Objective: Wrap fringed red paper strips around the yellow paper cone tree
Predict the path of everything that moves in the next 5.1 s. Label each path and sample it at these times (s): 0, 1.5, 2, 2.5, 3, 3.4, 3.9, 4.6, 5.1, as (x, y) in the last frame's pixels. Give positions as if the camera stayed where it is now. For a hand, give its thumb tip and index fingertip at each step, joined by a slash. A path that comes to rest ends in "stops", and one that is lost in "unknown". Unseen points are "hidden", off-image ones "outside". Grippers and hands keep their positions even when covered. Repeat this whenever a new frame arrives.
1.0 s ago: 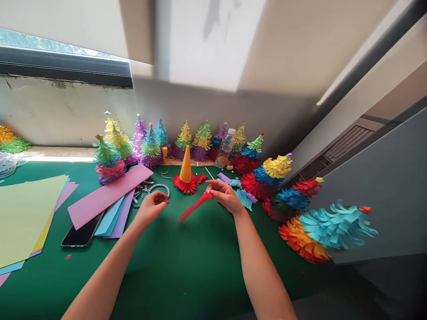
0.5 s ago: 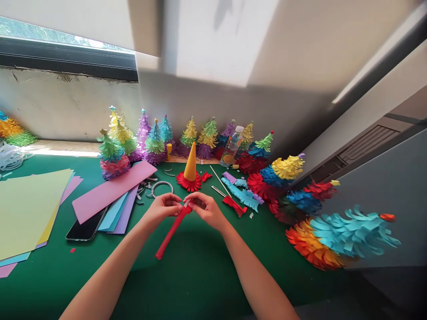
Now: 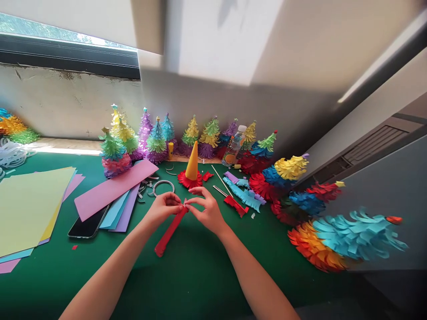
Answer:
yellow paper cone tree: (192, 166) (192, 166) (192, 166) (192, 166) (192, 166) (192, 166) (192, 166) (193, 162) (190, 188)
long red fringed paper strip: (171, 229) (167, 231) (169, 231) (172, 232) (177, 255) (179, 218) (184, 223) (212, 229) (216, 221)
white tape backing strip: hidden hidden hidden (202, 190) (150, 186) hidden hidden hidden hidden
left hand: (186, 208)/(180, 203) (182, 210)/(182, 204) (183, 210)/(182, 204) (185, 215)/(183, 206) (177, 252)/(184, 236) (167, 214)/(173, 201) (172, 213)/(177, 205) (200, 168)/(192, 157) (197, 196)/(192, 186)
right hand: (187, 204)/(185, 204) (185, 208)/(183, 209) (187, 208)/(184, 211) (205, 190)/(203, 192) (152, 187)/(153, 188) (178, 208)/(174, 211) (184, 224)/(182, 220) (215, 220)/(212, 217) (220, 218)/(219, 216)

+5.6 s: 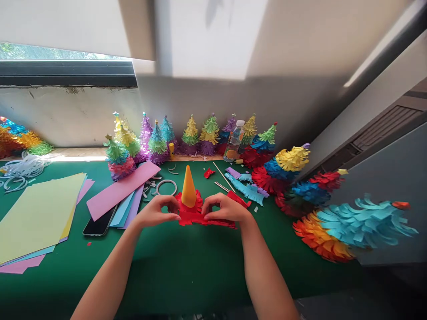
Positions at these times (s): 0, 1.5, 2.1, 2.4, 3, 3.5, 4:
long red fringed paper strip: (204, 220) (188, 214) (187, 212) (187, 211) (187, 210) (187, 212) (187, 214)
left hand: (179, 218)/(178, 212) (175, 208)/(176, 210) (172, 208)/(176, 210) (171, 207)/(176, 209) (174, 204)/(178, 207) stops
right hand: (204, 219)/(203, 216) (198, 212)/(205, 211) (198, 211)/(206, 210) (198, 210)/(206, 210) (198, 209)/(205, 209) (198, 211)/(207, 210) (197, 214)/(204, 212)

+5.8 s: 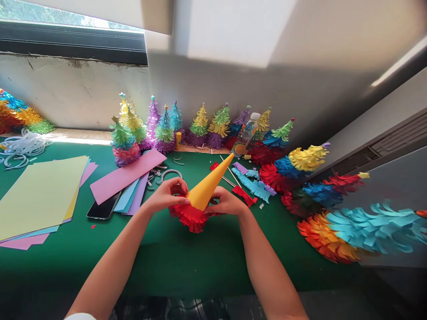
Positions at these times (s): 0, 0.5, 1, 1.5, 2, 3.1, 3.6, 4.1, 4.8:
yellow paper cone tree: (206, 188) (213, 169) (208, 169) (203, 168) (202, 168) (199, 167) (201, 169) stops
long red fringed paper strip: (193, 211) (193, 183) (184, 176) (182, 180) (181, 181) (183, 182) (189, 191) (190, 184) (185, 183)
left hand: (189, 202)/(185, 194) (163, 168)/(170, 175) (192, 187)/(183, 171) (192, 186)/(184, 171) (193, 185)/(181, 169) (190, 183)/(181, 172) (191, 186)/(182, 173) (190, 186)/(183, 173) (191, 186)/(177, 169)
right hand: (204, 214)/(201, 208) (204, 192)/(209, 191) (196, 188)/(200, 190) (197, 191)/(199, 191) (197, 192)/(200, 194) (198, 192)/(201, 190) (200, 192)/(203, 193) (200, 189)/(204, 190) (196, 190)/(201, 193)

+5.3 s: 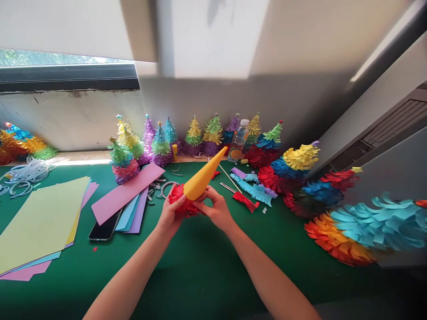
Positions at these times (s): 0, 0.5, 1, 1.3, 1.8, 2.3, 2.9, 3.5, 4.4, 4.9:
yellow paper cone tree: (200, 180) (200, 180) (190, 174) (187, 173) (191, 173) (196, 176) (195, 177) (194, 179) (199, 175) (188, 174)
long red fringed paper strip: (182, 196) (181, 195) (185, 197) (186, 198) (189, 200) (190, 200) (189, 201) (186, 202) (188, 197) (186, 198)
left hand: (186, 195)/(179, 183) (187, 196)/(182, 183) (184, 193)/(172, 181) (183, 192)/(171, 180) (185, 194)/(173, 181) (186, 197)/(176, 181) (185, 195)/(172, 180) (180, 192)/(175, 181) (179, 193)/(180, 183) (187, 196)/(171, 181)
right hand: (193, 201)/(199, 205) (193, 201)/(197, 204) (196, 200)/(193, 194) (200, 197)/(202, 196) (200, 197)/(203, 199) (199, 198)/(205, 202) (198, 199)/(205, 202) (195, 201)/(203, 205) (198, 197)/(203, 200) (196, 200)/(194, 199)

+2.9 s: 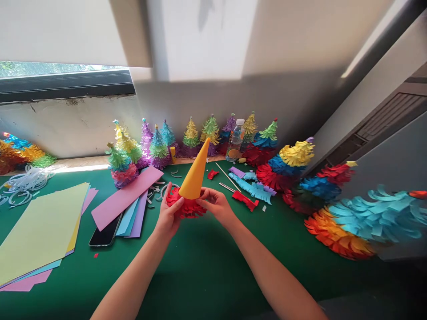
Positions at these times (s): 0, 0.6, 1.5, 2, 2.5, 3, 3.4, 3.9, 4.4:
yellow paper cone tree: (193, 179) (192, 181) (196, 177) (186, 176) (185, 176) (186, 176) (188, 179) (191, 181) (190, 177)
left hand: (184, 197)/(171, 183) (179, 194)/(173, 184) (177, 195)/(179, 185) (186, 198)/(169, 184) (185, 196)/(167, 184) (186, 198)/(169, 185) (186, 200)/(173, 186) (185, 201)/(183, 190) (185, 199)/(173, 184)
right hand: (197, 201)/(204, 203) (194, 203)/(202, 206) (197, 198)/(202, 201) (195, 201)/(193, 200) (195, 200)/(192, 196) (197, 199)/(201, 199) (197, 202)/(202, 204) (195, 206)/(201, 207) (196, 201)/(201, 203)

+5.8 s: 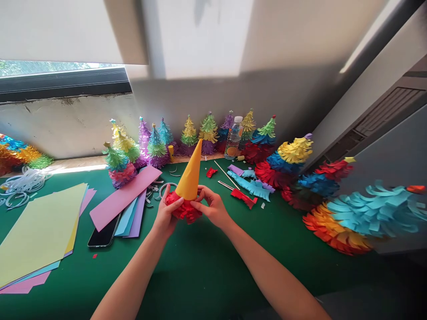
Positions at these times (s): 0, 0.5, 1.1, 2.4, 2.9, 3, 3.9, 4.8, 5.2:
yellow paper cone tree: (190, 179) (193, 170) (193, 171) (198, 170) (196, 173) (196, 173) (196, 176) (195, 166) (195, 166)
long red fringed paper strip: (186, 204) (194, 188) (193, 187) (198, 188) (197, 192) (196, 192) (195, 193) (194, 182) (194, 182)
small red fringed paper piece: (211, 172) (211, 172) (211, 172) (200, 185) (197, 189) (196, 189) (195, 189) hidden hidden
left hand: (184, 198)/(169, 184) (175, 192)/(161, 182) (180, 193)/(176, 186) (191, 187)/(193, 179) (194, 195)/(191, 195) (192, 193)/(192, 194) (188, 189)/(190, 190) (174, 196)/(175, 192) (171, 197)/(174, 198)
right hand: (191, 201)/(200, 205) (199, 187)/(204, 188) (214, 172)/(207, 167) (203, 191)/(205, 190) (202, 191)/(201, 191) (202, 190)/(200, 190) (202, 188)/(203, 188) (212, 183)/(209, 183) (186, 214)/(185, 207)

